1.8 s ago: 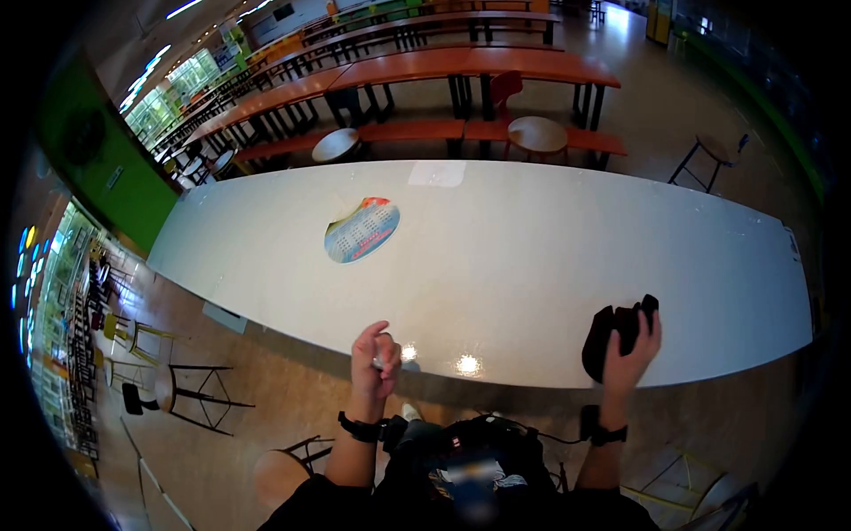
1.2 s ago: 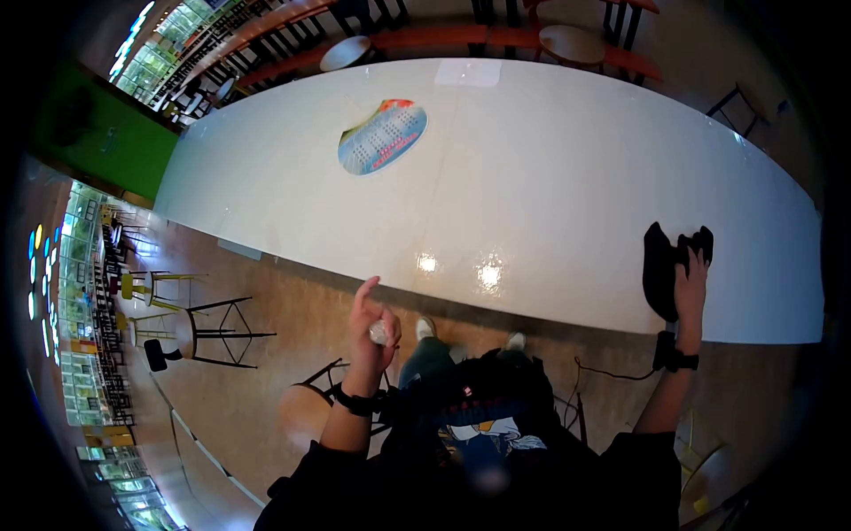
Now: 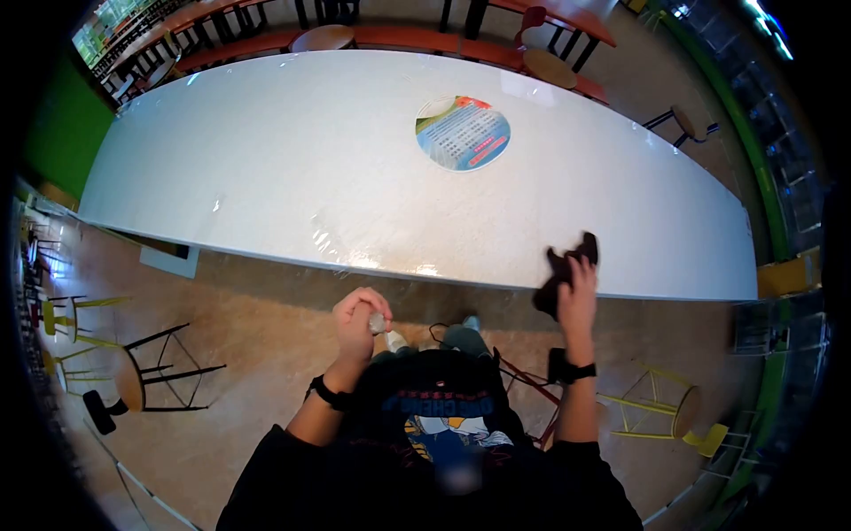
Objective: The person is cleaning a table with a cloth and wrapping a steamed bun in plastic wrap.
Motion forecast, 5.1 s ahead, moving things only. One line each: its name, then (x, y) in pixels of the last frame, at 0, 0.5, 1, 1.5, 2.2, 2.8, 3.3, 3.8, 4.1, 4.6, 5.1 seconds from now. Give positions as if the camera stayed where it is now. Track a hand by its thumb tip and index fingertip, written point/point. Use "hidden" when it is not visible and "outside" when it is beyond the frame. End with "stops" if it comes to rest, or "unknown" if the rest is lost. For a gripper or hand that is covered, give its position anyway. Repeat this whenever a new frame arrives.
dark brown cloth: (565, 275) (605, 199) (497, 232) (663, 253) (439, 132) (571, 152) (500, 207) (634, 286) (686, 305) (675, 266) (544, 242)
colorful printed hand fan: (463, 133) (463, 133) (464, 131) (447, 181) (473, 234) (216, 142) (710, 66) (620, 199) (636, 204) (628, 207) (628, 207)
white plastic-wrapped ball: (376, 321) hidden hidden hidden hidden hidden hidden hidden hidden hidden (355, 320)
left hand: (374, 302)/(383, 310) (388, 312)/(396, 320) (484, 193)/(482, 160) (452, 260)/(432, 232) (468, 309)/(480, 291) (198, 311)/(185, 301) (693, 42)/(714, 42) (601, 231)/(599, 230) (605, 236)/(601, 240) (608, 307)/(595, 299) (346, 293)/(348, 288)
right hand: (551, 282)/(557, 255) (608, 196)/(617, 185) (491, 236)/(490, 210) (654, 242)/(661, 230) (434, 137)/(427, 120) (558, 155)/(551, 140) (493, 213)/(500, 183) (622, 292)/(634, 277) (677, 286)/(678, 277) (676, 260)/(681, 249) (553, 251)/(554, 229)

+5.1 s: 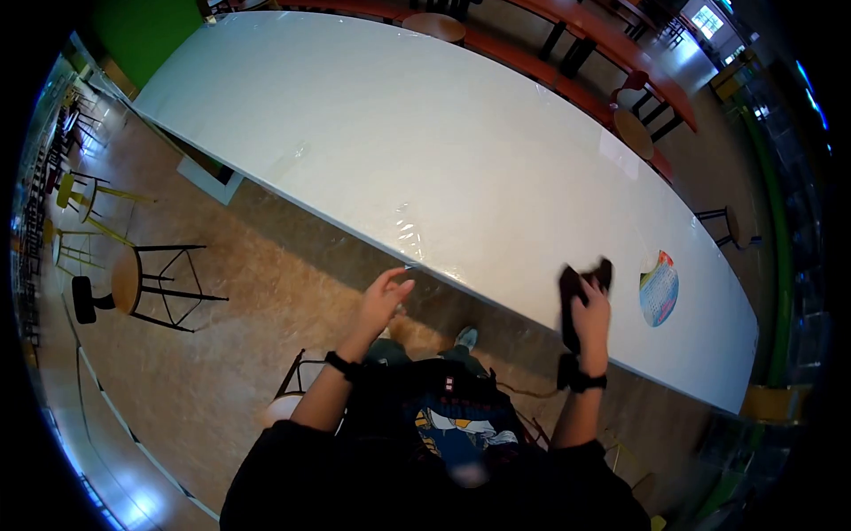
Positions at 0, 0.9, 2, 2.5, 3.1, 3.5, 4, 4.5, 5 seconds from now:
dark brown cloth: (582, 299) (567, 221) stops
white plastic-wrapped ball: (396, 311) hidden (402, 266) (410, 214) (428, 222) (385, 203) (352, 204) (369, 206) (404, 201)
left hand: (399, 283)/(398, 279) (418, 285)/(408, 290) (416, 246)/(418, 254) (432, 179)/(448, 204) (411, 190)/(442, 190) (374, 180)/(385, 182) (354, 201)/(348, 193) (379, 212)/(327, 172) (402, 213)/(357, 170)
right hand: (589, 310)/(596, 291) (492, 259)/(499, 241) (432, 260)/(433, 250) (470, 180)/(468, 171) (457, 171)/(459, 163) (406, 206)/(399, 194) (365, 224)/(358, 210) (376, 219)/(371, 178) (396, 222)/(405, 179)

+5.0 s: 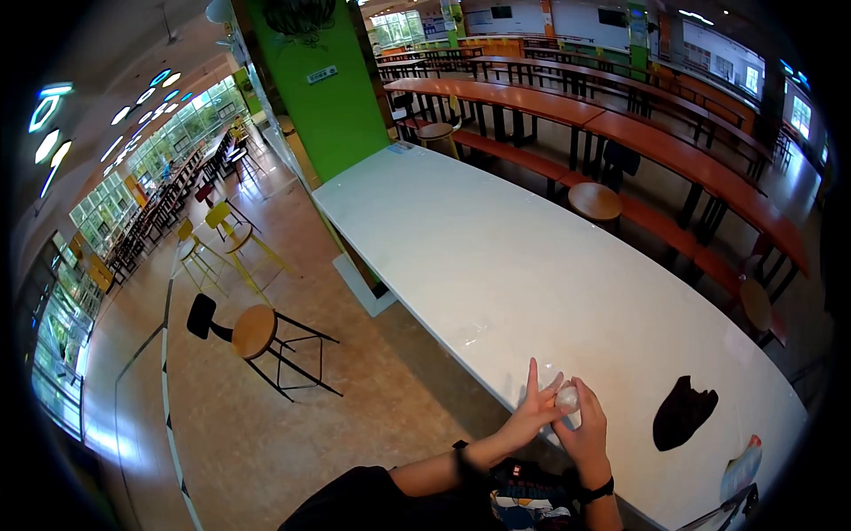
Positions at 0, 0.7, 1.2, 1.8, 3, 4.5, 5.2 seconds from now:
dark brown cloth: (682, 414) (682, 414) (682, 414) (682, 414) (682, 414) (679, 412) (608, 442)
white plastic-wrapped ball: (568, 398) (558, 411) (545, 405) (546, 402) (580, 412) (579, 405) (592, 460)
left hand: (563, 407)/(534, 361) (539, 377)/(554, 362) (553, 418)/(571, 383) (560, 395)/(562, 384) (592, 413)/(591, 406) (579, 415)/(583, 390) (595, 474)/(595, 451)
right hand: (557, 414)/(575, 383) (555, 422)/(547, 399) (550, 414)/(541, 387) (559, 409)/(563, 397) (581, 422)/(589, 417) (661, 430)/(684, 414) (591, 480)/(600, 465)

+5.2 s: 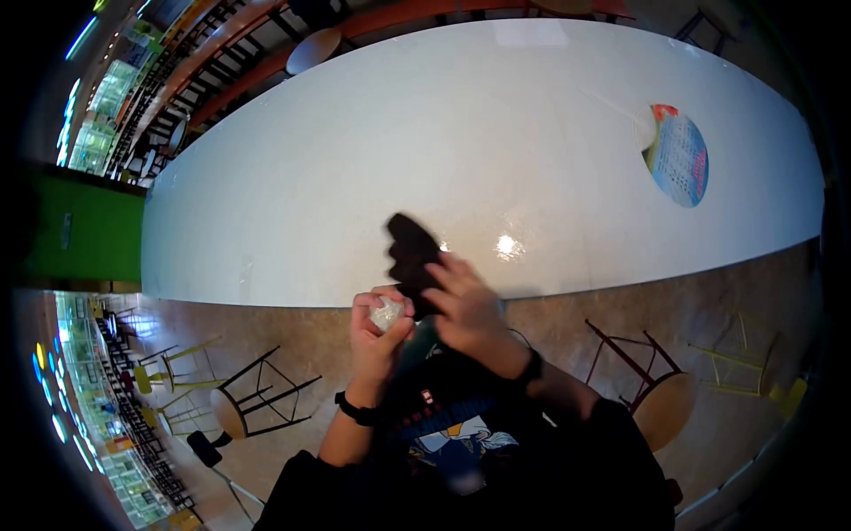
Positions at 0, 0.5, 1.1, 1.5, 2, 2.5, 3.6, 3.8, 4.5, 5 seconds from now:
dark brown cloth: (419, 263) (632, 214) (305, 272) (266, 273) (510, 165) (244, 222) (313, 244) (288, 275) (468, 226) (255, 242)
white plastic-wrapped ball: (387, 313) (378, 320) (249, 337) (228, 348) (239, 338) hidden hidden hidden (277, 321) (256, 328)
left hand: (409, 322)/(380, 301) (402, 328)/(394, 302) (249, 328)/(252, 330) (214, 334)/(233, 348) (230, 322)/(243, 315) (323, 322)/(317, 320) (307, 312)/(307, 312) (296, 315)/(297, 320) (271, 308)/(279, 308) (255, 314)/(262, 321)
right hand: (442, 314)/(432, 295) (637, 236)/(652, 193) (342, 289)/(337, 260) (306, 282)/(301, 256) (518, 165)/(523, 143) (253, 224)/(249, 213) (346, 256)/(337, 230) (323, 286)/(312, 261) (473, 220)/(489, 196) (276, 262)/(265, 238)

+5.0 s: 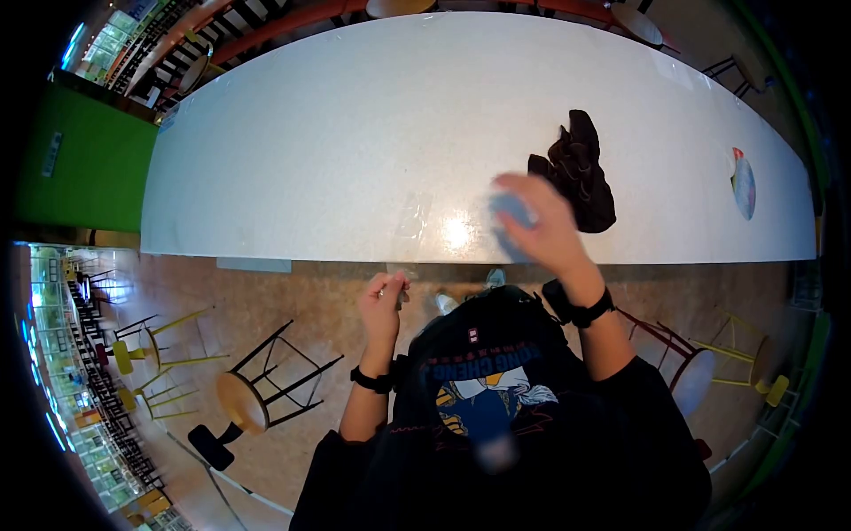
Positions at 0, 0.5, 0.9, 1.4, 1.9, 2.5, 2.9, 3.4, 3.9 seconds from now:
white plastic-wrapped ball: (396, 295) (385, 297) (386, 324) (391, 340) (418, 315) (429, 277) (418, 229) (477, 200) (514, 220)
clear plastic film strip: (414, 232) (421, 244) (448, 219) (440, 283) (479, 224) (497, 225) (634, 172) (570, 219) (568, 215)
left hand: (397, 276)/(406, 285) (386, 261)/(397, 273) (361, 300)/(388, 313) (360, 325)/(391, 334) (414, 290)/(424, 297) (466, 282)/(455, 246) (435, 244)/(407, 204) (488, 212)/(458, 176) (535, 235)/(510, 193)
right hand: (523, 202)/(525, 168) (431, 271)/(422, 226) (450, 258)/(470, 187) (460, 258)/(441, 221) (526, 190)/(518, 176) (545, 192)/(534, 182) (686, 166)/(683, 157) (603, 202)/(585, 204) (589, 205)/(567, 193)

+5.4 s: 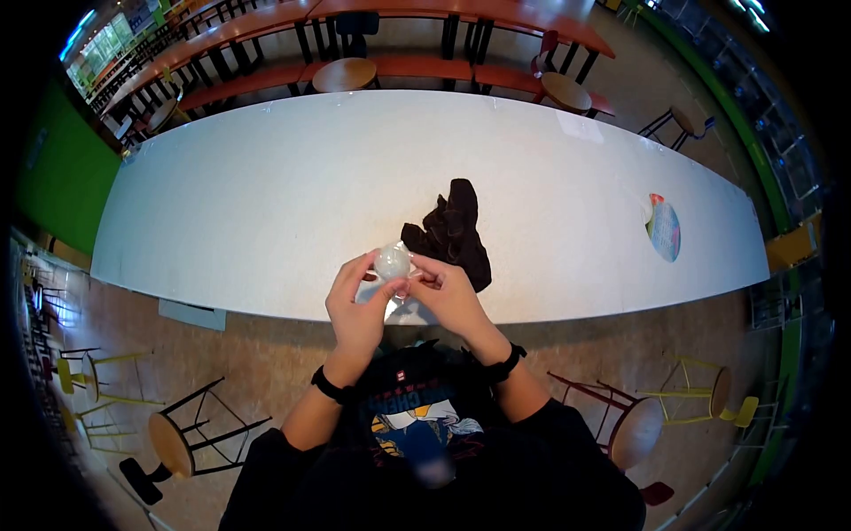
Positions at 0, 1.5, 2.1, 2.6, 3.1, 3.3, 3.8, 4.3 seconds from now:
dark brown cloth: (452, 236) (452, 236) (452, 236) (537, 269) (650, 265) (633, 242) (426, 231) (195, 255)
white plastic-wrapped ball: (391, 263) (576, 253) (370, 281) (269, 252) (283, 262) (283, 280) (231, 324) (166, 359)
left hand: (392, 277)/(374, 249) (393, 327)/(406, 336) (384, 252)/(390, 247) (267, 254)/(265, 232) (293, 253)/(290, 235) (298, 277)/(295, 268) (241, 340)/(242, 312) (165, 356)/(172, 352)
right hand: (404, 284)/(399, 267) (560, 239)/(544, 248) (406, 268)/(423, 221) (529, 294)/(530, 279) (644, 266)/(650, 243) (625, 244)/(632, 225) (395, 239)/(399, 208) (180, 273)/(180, 250)

